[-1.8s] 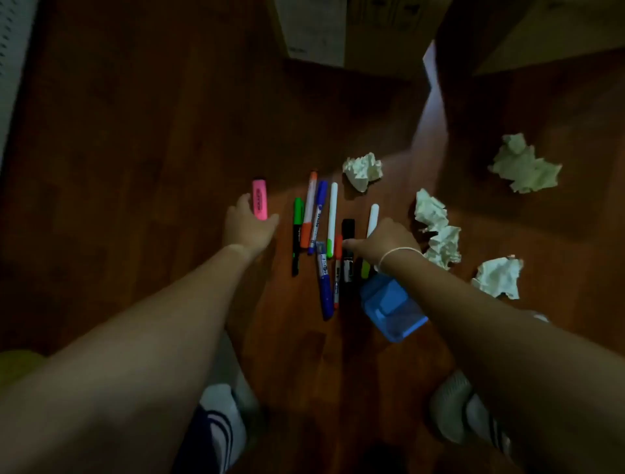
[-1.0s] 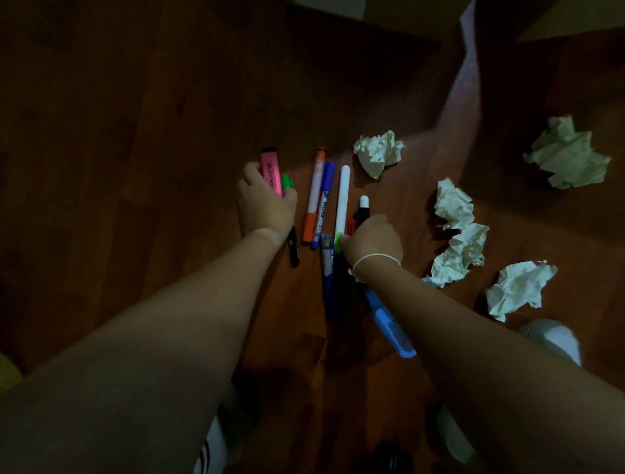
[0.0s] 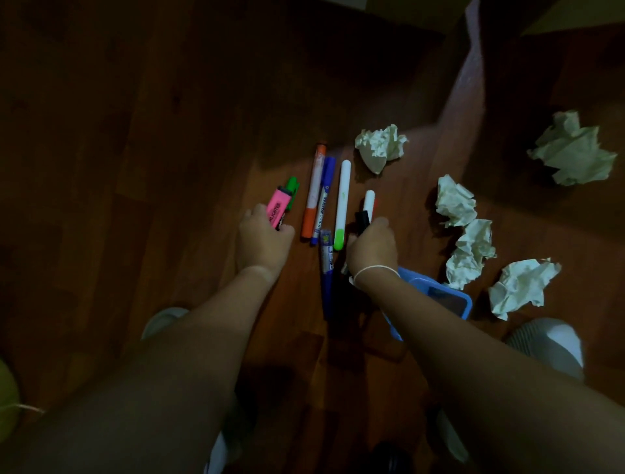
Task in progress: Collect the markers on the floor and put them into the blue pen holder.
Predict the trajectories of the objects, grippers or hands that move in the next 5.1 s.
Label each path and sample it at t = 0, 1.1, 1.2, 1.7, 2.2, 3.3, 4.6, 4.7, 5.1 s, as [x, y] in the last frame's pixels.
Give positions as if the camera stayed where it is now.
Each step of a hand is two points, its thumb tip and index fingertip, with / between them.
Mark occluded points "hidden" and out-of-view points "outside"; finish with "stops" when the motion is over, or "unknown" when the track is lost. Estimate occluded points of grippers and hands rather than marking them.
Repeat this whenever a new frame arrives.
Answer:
bunch of pink, green, orange and blue markers: [291, 203] [311, 176] [303, 176] [261, 179] [325, 290] [423, 340] [429, 324] [443, 316] hidden
bunch of white, black and red markers: [355, 239] [353, 234] [345, 249] [291, 263] [387, 348] [467, 353] [458, 329] [479, 321] hidden
blue pen holder: [432, 301] [432, 301] [432, 301] [432, 301] [432, 301] [432, 301] [520, 383] [568, 394] hidden
left hand: [285, 219]/[270, 209] [317, 195]/[296, 176] [309, 197]/[291, 181] [271, 198]/[258, 191] [336, 308]/[335, 304] [427, 357]/[423, 360] [419, 265]/[432, 295] [425, 247]/[441, 281] unknown
right hand: [354, 229]/[368, 225] [333, 234]/[347, 232] [326, 246]/[340, 244] [286, 269]/[298, 255] [355, 348]/[359, 331] [444, 358]/[436, 331] [482, 333]/[449, 307] [505, 325]/[462, 293] unknown

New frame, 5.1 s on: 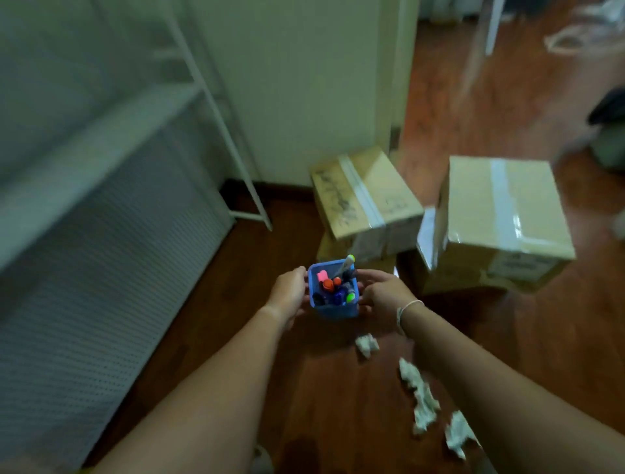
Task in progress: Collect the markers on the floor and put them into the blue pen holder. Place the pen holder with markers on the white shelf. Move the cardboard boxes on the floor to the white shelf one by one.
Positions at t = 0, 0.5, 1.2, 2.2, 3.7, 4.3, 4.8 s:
blue pen holder: [334, 290] outside outside outside hidden hidden hidden
left hand: [304, 270]/[320, 275] outside unknown
right hand: [365, 303]/[349, 281] outside outside outside outside outside [580, 241]/[594, 232]

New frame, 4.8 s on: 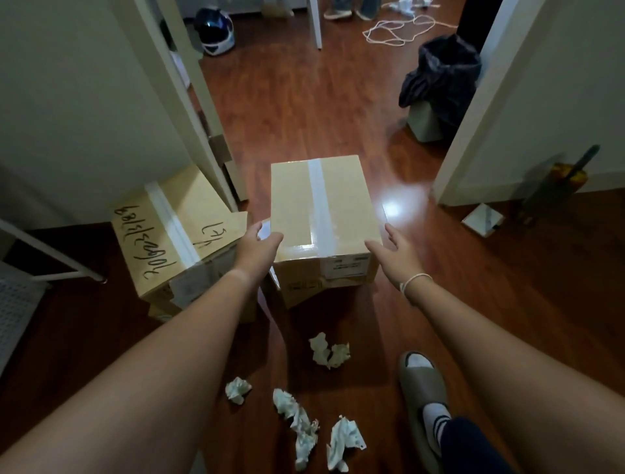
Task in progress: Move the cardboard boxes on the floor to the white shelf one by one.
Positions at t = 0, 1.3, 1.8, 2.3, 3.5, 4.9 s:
plain cardboard box with white tape: [322, 217] [278, 135] hidden hidden hidden hidden
left hand: [279, 233]/[264, 220] [190, 105]/[196, 119] unknown
right hand: [366, 241]/[380, 224] [328, 102]/[328, 114] unknown

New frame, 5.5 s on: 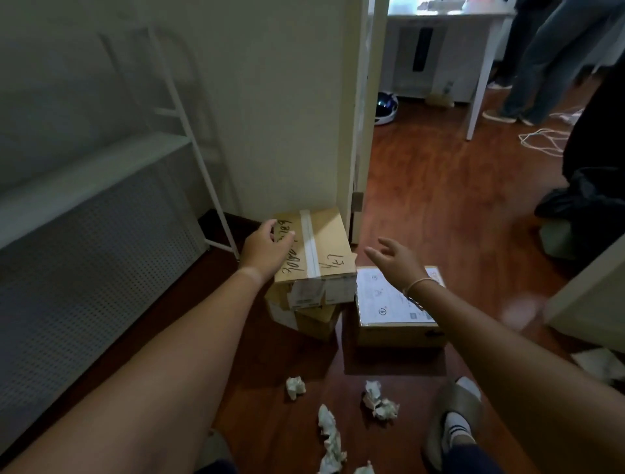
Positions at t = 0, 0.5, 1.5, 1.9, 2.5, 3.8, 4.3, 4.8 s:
cardboard box with white tape and handwriting: [313, 256] [313, 256] [306, 253] [243, 199] outside hidden hidden hidden
left hand: [292, 229]/[275, 218] [291, 249]/[277, 242] [281, 249]/[276, 250] [196, 194]/[196, 196] outside unknown
right hand: [364, 250]/[376, 239] [346, 255]/[357, 250] [331, 247]/[334, 245] [282, 193]/[278, 181] outside unknown

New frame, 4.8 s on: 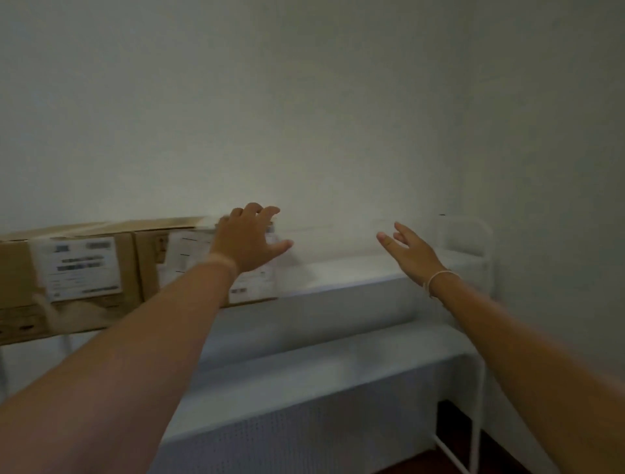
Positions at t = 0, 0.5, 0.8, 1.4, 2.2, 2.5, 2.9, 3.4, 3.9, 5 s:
left hand: [291, 241]/[276, 210] outside outside outside outside outside outside outside outside outside
right hand: [379, 232]/[393, 221] outside outside outside outside outside outside outside outside outside

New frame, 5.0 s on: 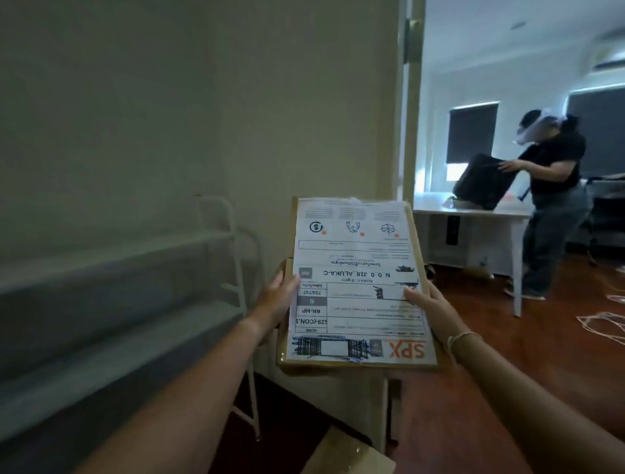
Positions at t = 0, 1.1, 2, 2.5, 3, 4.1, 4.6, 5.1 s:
cardboard box with large white SPX label: [356, 285] [0, 249] outside outside outside hidden hidden hidden
cardboard box with clear tape and handwriting: [347, 455] [347, 455] [347, 455] [347, 455] [347, 455] [347, 455] outside outside
left hand: [299, 274]/[295, 263] outside outside outside outside [339, 426]/[325, 405] [317, 473]/[301, 465] [308, 456]/[304, 472]
right hand: [402, 294]/[403, 279] [111, 214]/[89, 222] [25, 196]/[82, 175] [42, 238]/[52, 189] [117, 275]/[135, 240] [387, 465]/[399, 458] outside outside

